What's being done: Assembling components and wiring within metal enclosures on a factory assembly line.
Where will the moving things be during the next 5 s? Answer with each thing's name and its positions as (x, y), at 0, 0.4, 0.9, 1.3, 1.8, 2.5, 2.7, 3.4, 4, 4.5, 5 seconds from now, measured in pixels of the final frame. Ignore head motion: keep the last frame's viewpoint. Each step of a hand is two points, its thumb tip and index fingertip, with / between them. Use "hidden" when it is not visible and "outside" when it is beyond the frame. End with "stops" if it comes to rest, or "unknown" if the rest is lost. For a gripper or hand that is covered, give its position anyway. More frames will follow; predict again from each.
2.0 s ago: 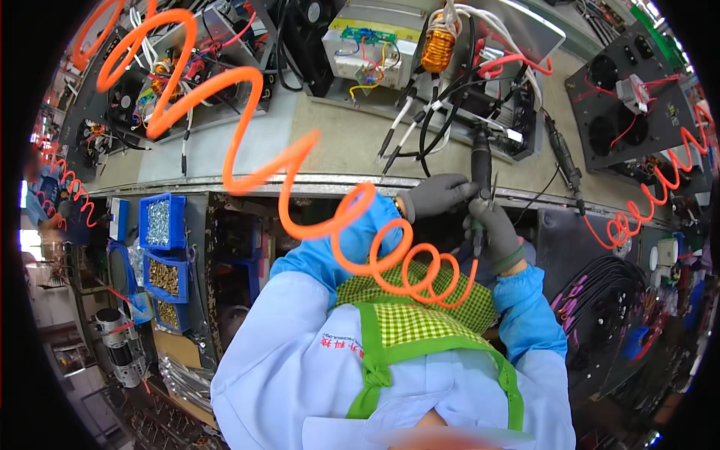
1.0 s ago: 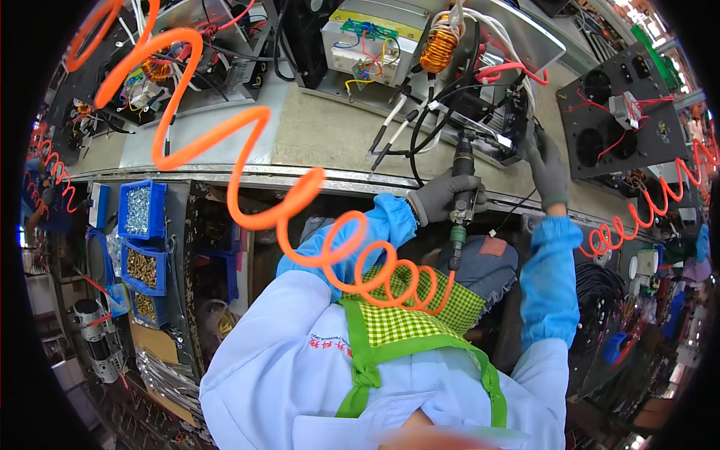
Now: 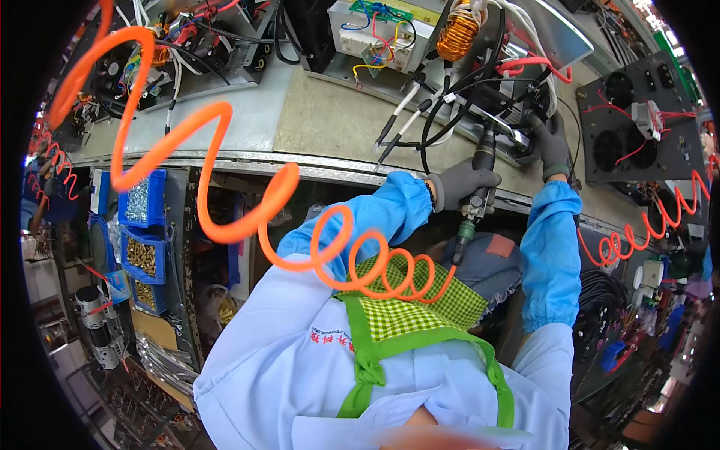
black pneumatic screwdriver with orange coiled hose: (478, 188) (477, 189) (477, 180) (305, 223) (113, 233) hidden hidden hidden hidden hidden hidden
thick white cable with ring terminal: hidden hidden hidden hidden hidden outside outside (541, 120) (407, 110) hidden hidden
left hand: (500, 181)/(493, 182) (499, 179)/(493, 181) (498, 173)/(493, 176) (320, 199)/(327, 201) (119, 205)/(117, 197) (113, 232)/(105, 225) (68, 252)/(57, 246) (516, 38)/(528, 32) (474, 48)/(489, 52) (399, 137)/(396, 122) (476, 382)/(472, 375)
right hand: (532, 119)/(546, 109) (531, 119)/(547, 108) (531, 116)/(548, 104) (535, 115)/(546, 105) (555, 156)/(557, 148) (567, 194)/(568, 180) (574, 201)/(579, 184) (504, 285)/(513, 256) (502, 389)/(515, 368) outside outside

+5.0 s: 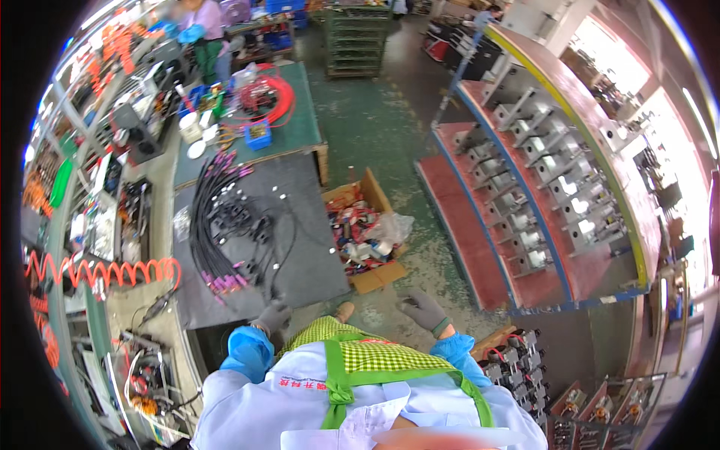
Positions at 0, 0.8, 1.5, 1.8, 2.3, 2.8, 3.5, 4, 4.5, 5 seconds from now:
silver metal panel with green circuit board: (621, 133) (636, 139) (667, 197) (651, 198) (567, 111) (59, 222) hidden (116, 440) (128, 413) (116, 408)
left hand: (291, 314)/(291, 315) (459, 238)/(455, 235) (576, 173)/(586, 184) (585, 135)/(602, 151) (418, 97)/(463, 100) unknown
right hand: (403, 307)/(403, 296) (636, 137)/(652, 146) (673, 260)/(687, 262) (657, 287)/(671, 286) (650, 230)/(670, 230) (638, 186)/(600, 136) outside/(152, 368) unknown

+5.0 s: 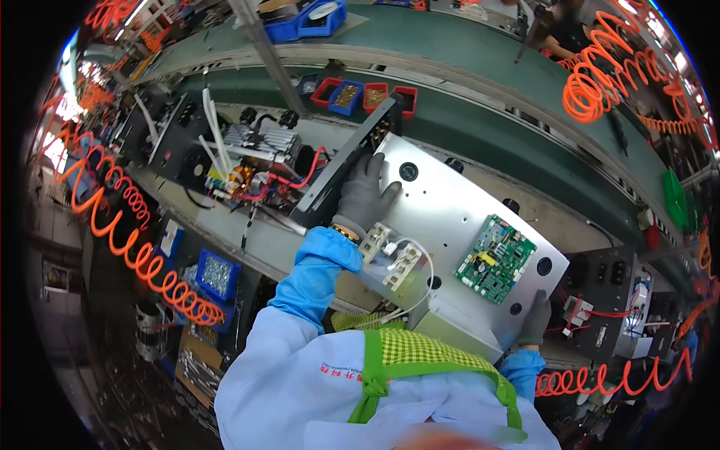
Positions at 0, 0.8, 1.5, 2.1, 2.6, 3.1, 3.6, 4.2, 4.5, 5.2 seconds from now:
silver metal panel with green circuit board: (456, 242) (446, 224) (440, 216) (437, 215) (433, 210) (419, 207) (427, 210) (435, 215) (432, 214) (425, 219)
black cable with white connector: hidden (429, 153) (415, 131) (403, 187) (397, 176) (372, 174) (390, 172) (450, 194) (433, 190) (395, 184)
black-sleeved red cable with small white connector: hidden hidden hidden hidden hidden (423, 130) (432, 145) (429, 184) (402, 178) (401, 187)
left hand: (394, 183)/(381, 156) (398, 186)/(372, 146) (398, 187)/(381, 157) (408, 188)/(401, 164) (399, 179)/(396, 170) (370, 174)/(373, 176) (381, 178)/(378, 176) (418, 187)/(416, 162) (402, 180)/(403, 173) (405, 190)/(403, 177)
right hand: (543, 292)/(535, 290) (448, 172)/(451, 154) (431, 128)/(420, 127) (422, 180)/(409, 173) (422, 153)/(421, 135) (449, 122)/(438, 124) (444, 141)/(438, 139) (426, 183)/(413, 174) (454, 156)/(450, 145) (439, 190)/(438, 192)

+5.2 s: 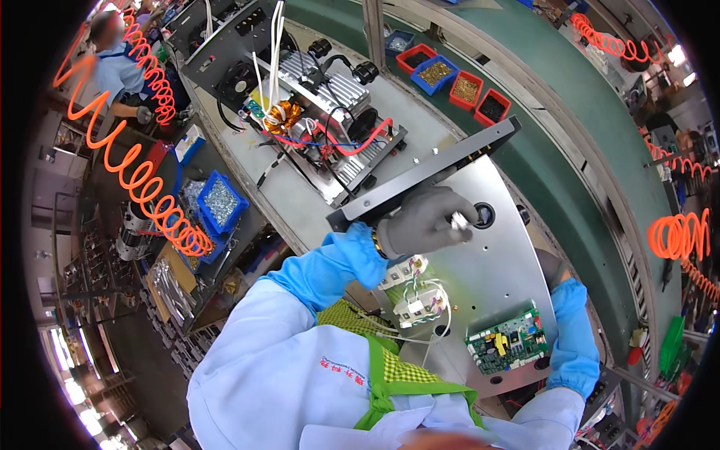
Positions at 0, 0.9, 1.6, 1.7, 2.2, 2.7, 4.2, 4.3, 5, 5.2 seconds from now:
silver metal panel with green circuit board: (472, 276) (492, 288) (491, 286) (490, 286) (484, 283) (482, 276) (479, 268) (476, 266) (478, 268) (480, 271)
black cable with white connector: (459, 219) (441, 211) (434, 209) (432, 212) (446, 210) (455, 210) (443, 210) (438, 208) (484, 201) (494, 215)
black-sleeved red cable with small white connector: (464, 226) (439, 233) (435, 231) (433, 233) (437, 231) (441, 229) (436, 231) (431, 231) (450, 227) (454, 239)
black-sleeved yellow cable with white connector: hidden (516, 277) hidden hidden hidden hidden (482, 216) (477, 213) (487, 219) (487, 219)
left hand: (466, 231)/(471, 216) (464, 222)/(449, 220) (453, 216)/(454, 217) (453, 217)/(455, 219) (459, 218)/(466, 217) (463, 219)/(464, 214) (461, 219)/(464, 212) (459, 220)/(461, 210) (487, 225)/(488, 206) (485, 226)/(488, 209)
right hand: (489, 225)/(486, 224) (517, 245)/(524, 251) (528, 290)/(523, 282) (528, 284)/(524, 277) (549, 208)/(551, 203) (522, 259)/(530, 260) (485, 219)/(470, 206) (482, 219)/(467, 202) (488, 227)/(471, 202) (490, 215)/(476, 193)

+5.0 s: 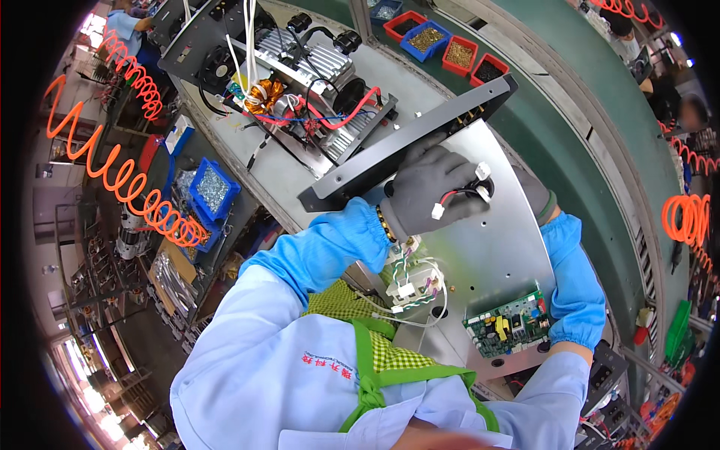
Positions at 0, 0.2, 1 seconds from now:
silver metal panel with green circuit board: (475, 247) (478, 250) (456, 253)
black cable with white connector: (480, 173) (492, 189) (456, 235)
black-sleeved red cable with small white connector: (443, 202) (448, 215) (458, 253)
black-sleeved yellow cable with white connector: (484, 193) (485, 194) (478, 233)
left hand: (485, 199)/(485, 178) (483, 201)/(486, 181) (412, 287)/(449, 264)
right hand: (487, 201)/(468, 173) (489, 188)/(473, 164) (518, 213)/(531, 215)

